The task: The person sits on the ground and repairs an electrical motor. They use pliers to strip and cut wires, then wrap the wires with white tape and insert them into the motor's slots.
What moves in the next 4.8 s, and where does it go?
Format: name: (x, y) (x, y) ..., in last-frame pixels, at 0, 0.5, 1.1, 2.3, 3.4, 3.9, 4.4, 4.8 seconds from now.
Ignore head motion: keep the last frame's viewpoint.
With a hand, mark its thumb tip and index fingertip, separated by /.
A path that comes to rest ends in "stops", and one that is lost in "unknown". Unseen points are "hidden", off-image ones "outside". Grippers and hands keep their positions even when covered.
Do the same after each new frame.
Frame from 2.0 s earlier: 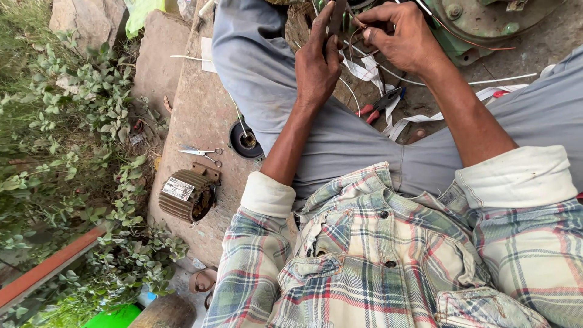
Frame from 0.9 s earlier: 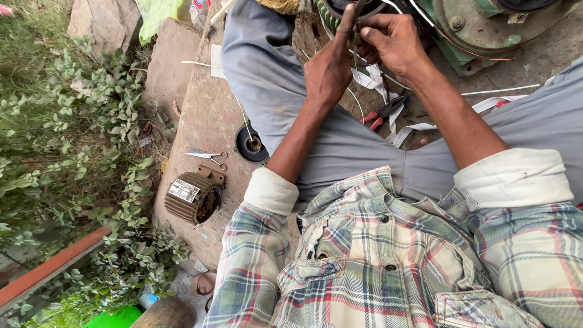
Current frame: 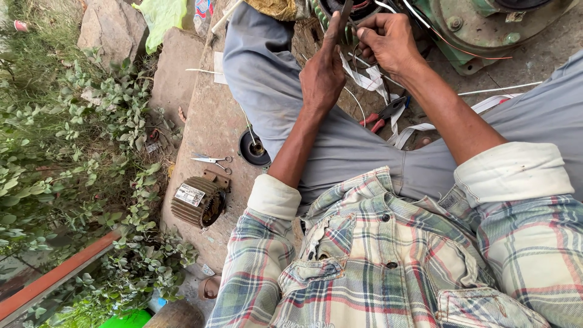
flat metal scraping blade: (345, 14) (353, 14) (333, 13) (358, 8) (354, 11) (328, 39) (348, 18) (349, 25)
left hand: (338, 50)/(332, 17) (341, 52)/(341, 14) (328, 50)/(320, 12) (338, 56)/(350, 8) (348, 52)/(343, 11) (331, 68)/(320, 33) (338, 59)/(336, 18) (340, 62)/(346, 15)
right hand: (359, 30)/(356, 31) (361, 30)/(356, 28) (359, 28)/(354, 25) (362, 29)/(355, 28) (365, 18)/(362, 29) (363, 23)/(366, 20) stops

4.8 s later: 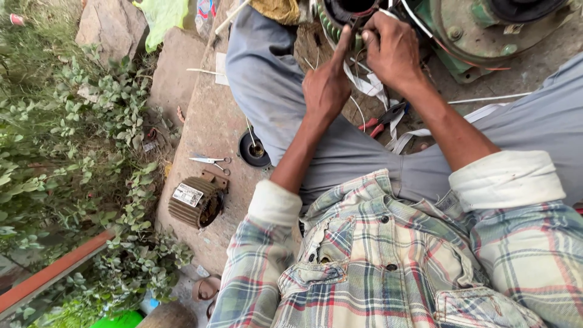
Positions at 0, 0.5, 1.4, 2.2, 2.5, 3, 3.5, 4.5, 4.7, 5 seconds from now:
flat metal scraping blade: (351, 32) (357, 29) (361, 24) (359, 20) (361, 24) (357, 43) (363, 23) (344, 30) (348, 31) (362, 26)
left hand: (342, 68)/(348, 22) (344, 66)/(344, 30) (352, 59)/(352, 22) (349, 58)/(347, 22) (347, 57)/(351, 22) (344, 71)/(343, 36) (351, 61)/(350, 23) (341, 55)/(331, 20) (342, 58)/(336, 22) (351, 57)/(352, 22)
right hand: (366, 31)/(371, 29) (372, 33)/(380, 38) (373, 29)/(377, 35) (373, 41)/(378, 37) (378, 37)/(377, 39) (372, 39)/(373, 37) (373, 32)/(371, 45) (375, 28)/(366, 43) (369, 34)/(367, 35) (371, 40)/(372, 37)

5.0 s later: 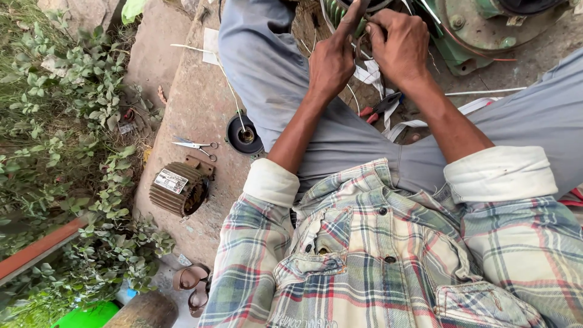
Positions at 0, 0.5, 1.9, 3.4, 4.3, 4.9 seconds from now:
flat metal scraping blade: (362, 9) (365, 19) (330, 21) hidden hidden hidden
thin copper motor lead wire: (367, 19) (370, 22) (380, 28) (388, 22) (390, 17) (390, 24)
left hand: (348, 42)/(352, 3) (346, 57)/(356, 17) (334, 30)/(319, 6) (300, 134)/(296, 123) (311, 34)/(309, 27) (380, 23)/(382, 16)
right hand: (371, 25)/(371, 22) (377, 27)/(374, 29) (382, 57)/(393, 49) (397, 28)/(390, 22) (399, 17)/(389, 14) (398, 25)/(395, 18)

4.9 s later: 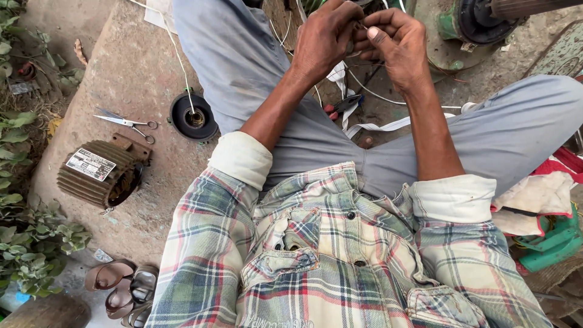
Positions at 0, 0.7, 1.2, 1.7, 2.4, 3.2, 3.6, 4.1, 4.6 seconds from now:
thin copper motor lead wire: (363, 26) (363, 27) (361, 26) (357, 24) (352, 1) (348, 3) outside (345, 0) outside
left hand: (354, 22)/(357, 15) (351, 22)/(357, 14) (352, 23)/(355, 15) (350, 17)/(355, 15) (345, 11)/(345, 5) (342, 8)/(343, 0) (333, 1)/(335, 1) (338, 5)/outside (346, 3)/outside
right hand: (370, 29)/(367, 21) (371, 21)/(367, 24) (370, 24)/(366, 25) (365, 23)/(364, 24) outside/(352, 4) (357, 5)/outside (348, 11)/outside (350, 6)/outside (353, 3)/outside

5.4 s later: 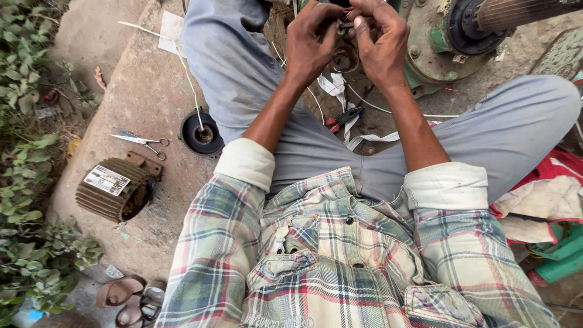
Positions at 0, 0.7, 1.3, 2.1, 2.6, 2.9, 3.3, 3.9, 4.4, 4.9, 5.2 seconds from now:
thin copper motor lead wire: (346, 20) (346, 24) (335, 44) (325, 46) (315, 52) (324, 48) hidden hidden hidden (335, 22) (336, 27)
left hand: (337, 22)/(339, 11) (330, 18)/(328, 23) (331, 51)/(329, 47) (317, 43)/(322, 49) (318, 25)/(322, 33) (331, 36)/(330, 37) (341, 16)/(337, 6) (340, 18)/(341, 5) (344, 35)/(344, 17) (334, 41)/(330, 45) (336, 44)/(331, 48)
right hand: (356, 19)/(351, 4) (363, 12)/(362, 10) (342, 38)/(338, 41) (331, 44)/(328, 52) (315, 62)/(327, 65) (332, 51)/(340, 44) outside outside outside outside (347, 7)/outside

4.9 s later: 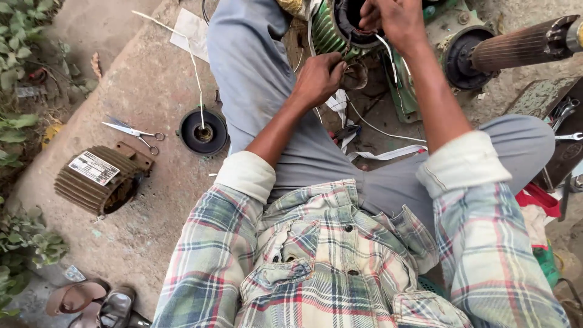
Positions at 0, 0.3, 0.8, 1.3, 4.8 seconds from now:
left hand: (346, 61)/(341, 64) (347, 64)/(341, 67) (335, 40)/(337, 56) (336, 41)/(333, 47) (239, 154)/(238, 152)
right hand: outside/(360, 6) (362, 32)/(360, 25) (351, 46)/(354, 35) (358, 33)/(359, 31) unknown

